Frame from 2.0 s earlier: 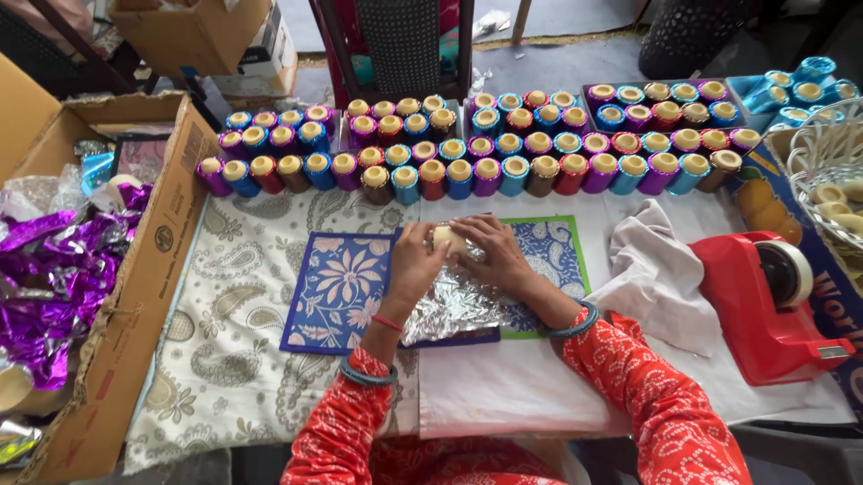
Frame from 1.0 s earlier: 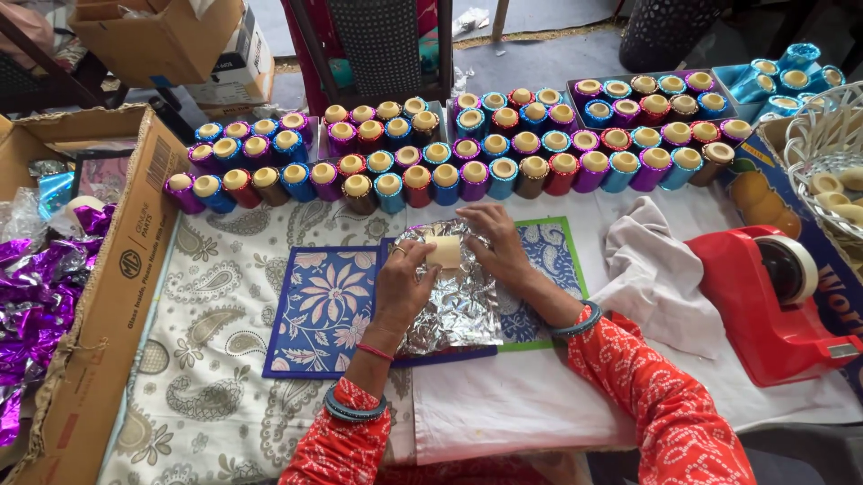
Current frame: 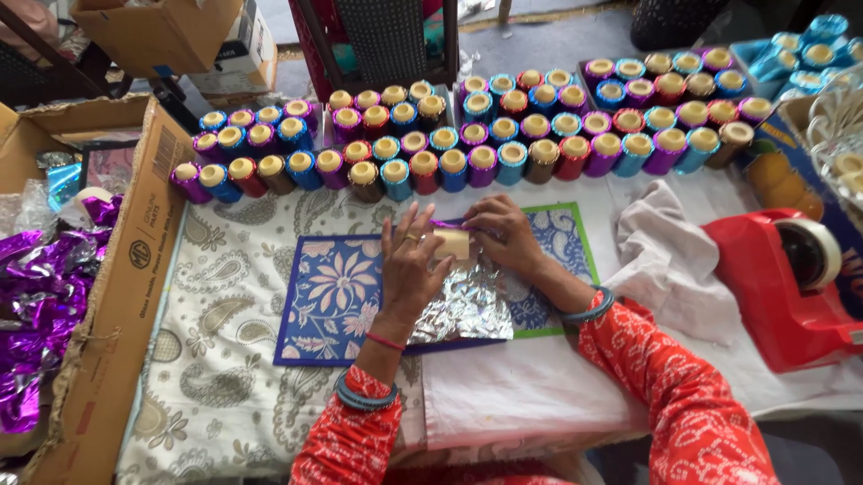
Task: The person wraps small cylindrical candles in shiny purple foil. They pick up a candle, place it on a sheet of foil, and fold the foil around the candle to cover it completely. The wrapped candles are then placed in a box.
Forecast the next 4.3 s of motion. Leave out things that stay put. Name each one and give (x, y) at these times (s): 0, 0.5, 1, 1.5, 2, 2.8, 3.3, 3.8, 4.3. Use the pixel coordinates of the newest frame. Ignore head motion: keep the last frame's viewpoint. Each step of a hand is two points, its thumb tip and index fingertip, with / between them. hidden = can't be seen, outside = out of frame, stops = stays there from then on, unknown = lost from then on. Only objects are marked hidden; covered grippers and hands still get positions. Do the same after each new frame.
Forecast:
purple and silver foil sheet: (458, 290) (460, 288) (463, 277) (451, 275) (451, 277) (449, 263) (448, 262) (445, 262) (437, 261)
left hand: (452, 259)/(442, 242) (454, 267)/(444, 223) (454, 263)/(450, 238) (423, 254)/(414, 258) (445, 258)/(440, 230) (441, 265)/(431, 226) (445, 265)/(431, 228) (445, 265)/(427, 217) (374, 234)/(382, 215)
right hand: (474, 234)/(468, 224) (474, 240)/(468, 236) (475, 218)/(474, 218) (454, 244)/(453, 222) (459, 255)/(453, 228) (457, 261)/(450, 223) (455, 256)/(446, 223) (454, 262)/(440, 226) (454, 263)/(443, 228)

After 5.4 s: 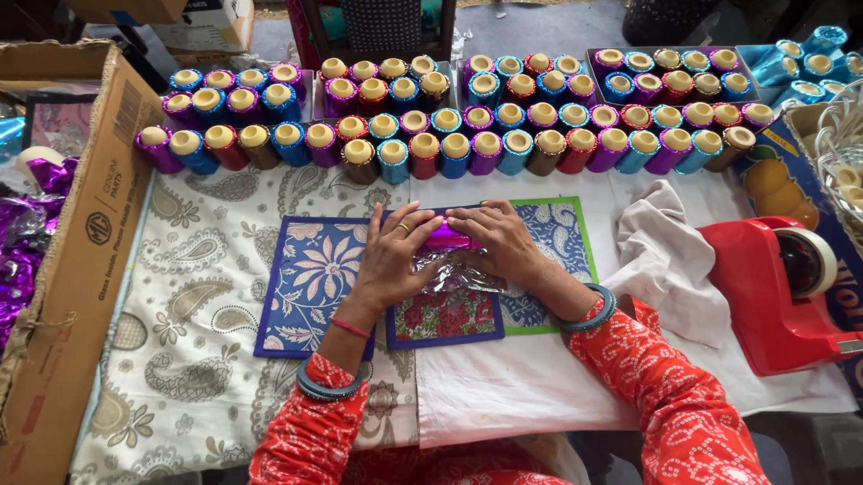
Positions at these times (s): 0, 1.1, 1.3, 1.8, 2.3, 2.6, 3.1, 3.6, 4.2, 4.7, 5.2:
purple and silver foil sheet: (452, 251) (449, 250) (446, 249) (446, 250) (448, 249) (443, 249) (448, 247) (447, 249) (449, 255) (437, 266) (445, 228)
left hand: (440, 262)/(442, 220) (441, 260)/(441, 226) (439, 260)/(440, 225) (434, 260)/(438, 225) (440, 265)/(442, 224) (436, 265)/(441, 231) (434, 260)/(440, 237) (437, 259)/(435, 229) (433, 277)/(440, 246) (429, 277)/(433, 247) (369, 210)/(382, 197)
right hand: (456, 257)/(450, 220) (460, 257)/(449, 223) (456, 259)/(449, 222) (452, 266)/(449, 229) (451, 264)/(448, 231) (450, 269)/(453, 242) (454, 259)/(447, 225) (453, 266)/(447, 237) (452, 270)/(444, 239) (448, 286)/(433, 246) (466, 242)/(440, 223)

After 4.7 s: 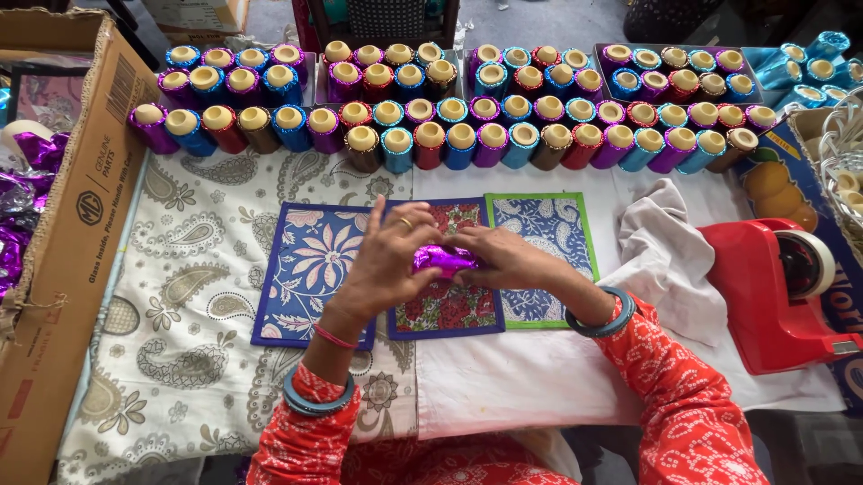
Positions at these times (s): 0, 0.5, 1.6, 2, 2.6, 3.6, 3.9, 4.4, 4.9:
purple and silver foil sheet: (444, 260) (453, 221) (427, 215) (435, 223) (444, 225) (441, 227) (443, 231) (451, 228) (440, 236)
left hand: (435, 271)/(441, 240) (375, 200)/(389, 187) (438, 227)/(427, 202) (449, 234)/(424, 207) (459, 245)/(430, 213) (460, 243)/(426, 210) (461, 246)/(431, 209) (464, 254)/(445, 219) (463, 252)/(432, 205)
right hand: (454, 280)/(439, 239) (474, 236)/(447, 216) (465, 225)/(458, 223) (459, 246)/(452, 220) (462, 235)/(460, 225) (459, 238)/(454, 220) (458, 240)/(453, 224) (460, 233)/(473, 189) (461, 236)/(458, 228)

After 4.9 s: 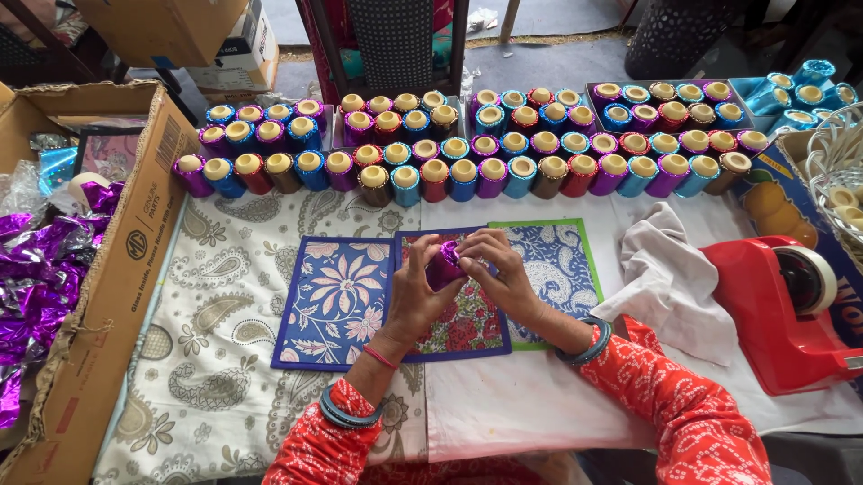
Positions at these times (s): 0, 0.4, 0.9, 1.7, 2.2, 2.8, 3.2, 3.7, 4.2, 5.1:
purple and silver foil sheet: (445, 265) (451, 272) (442, 272) (444, 278) (445, 279) (449, 278) (449, 271) (450, 274) (445, 282) (470, 243)
left hand: (467, 280)/(436, 237) (472, 289)/(448, 243) (457, 276)/(433, 232) (451, 275)/(440, 237) (452, 276)/(441, 239) (459, 277)/(441, 238) (462, 281)/(435, 225) (464, 287)/(446, 231) (451, 276)/(439, 230) (466, 281)/(458, 247)
right hand: (465, 264)/(462, 257) (463, 270)/(459, 260) (473, 255)/(459, 240) (464, 282)/(459, 252) (459, 280)/(458, 259) (465, 261)/(454, 243) (468, 268)/(457, 238) (452, 285)/(450, 257) (464, 270)/(460, 256) (498, 217)/(491, 230)

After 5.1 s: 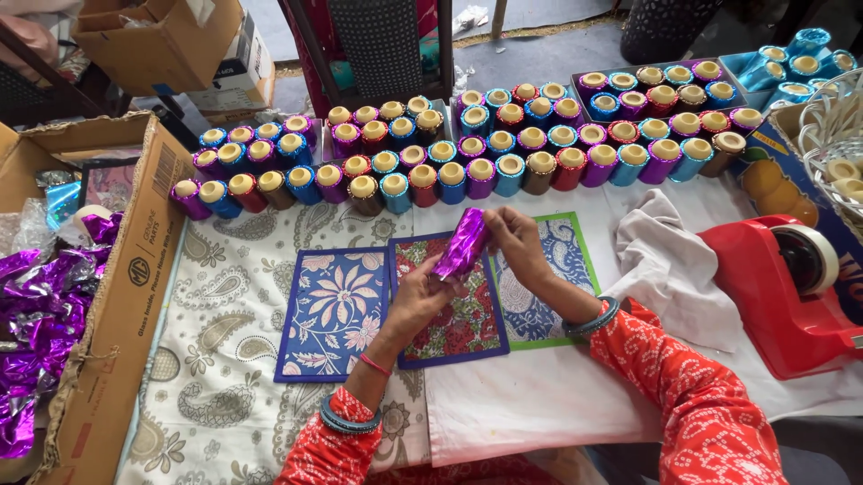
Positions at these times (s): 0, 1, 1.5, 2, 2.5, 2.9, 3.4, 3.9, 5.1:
purple and silver foil sheet: (461, 245) (458, 281) (460, 277) (449, 258) (447, 256) (449, 259) stops
left hand: (458, 283)/(450, 250) (461, 278)/(451, 237) (467, 279)/(457, 235) (466, 286)/(441, 232) (463, 277)/(441, 235) stops
right hand: (486, 218)/(481, 231) (463, 244)/(469, 254) (465, 239)/(470, 254) (453, 275)/(464, 262) (453, 274)/(445, 254) (457, 267)/(449, 252) (483, 266)/(465, 255) (475, 265)/(465, 251) (476, 269)/(463, 256)

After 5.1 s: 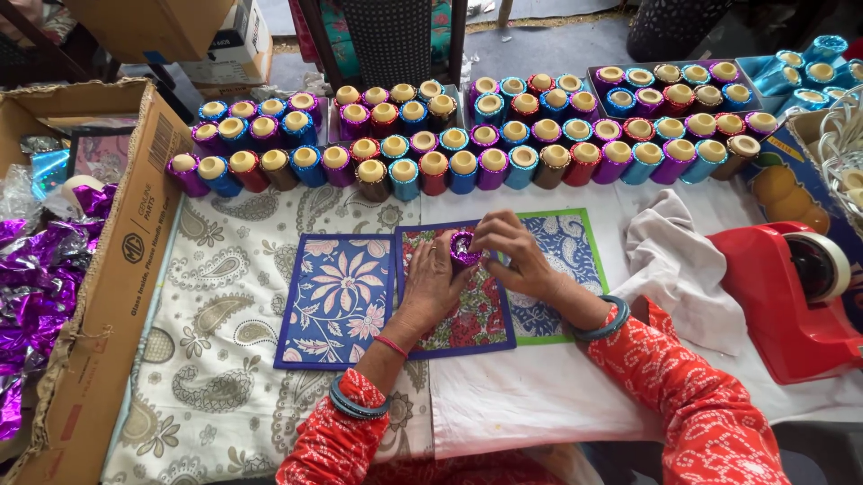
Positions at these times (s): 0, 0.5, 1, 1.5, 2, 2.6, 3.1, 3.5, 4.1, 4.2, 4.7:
purple and silver foil sheet: (462, 251) (462, 251) (460, 249) (451, 258) (456, 247) (449, 260) (445, 261) (447, 274) stops
left hand: (474, 270)/(451, 231) (472, 272)/(454, 230) (467, 272)/(453, 230) (455, 256)/(443, 229) (412, 236)/(430, 218) (441, 249)/(435, 219) (444, 252)/(429, 221) (453, 261)/(430, 221) (452, 261)/(423, 218) (462, 270)/(427, 218) (469, 274)/(439, 226)
right hand: (486, 262)/(473, 247) (479, 271)/(468, 257) (472, 269)/(461, 252) (469, 265)/(464, 221) (470, 250)/(466, 205) (466, 262)/(455, 217) (462, 257)/(462, 215) (463, 249)/(467, 209) (467, 256)/(461, 222) (470, 250)/(459, 227) (466, 251)/(454, 237)

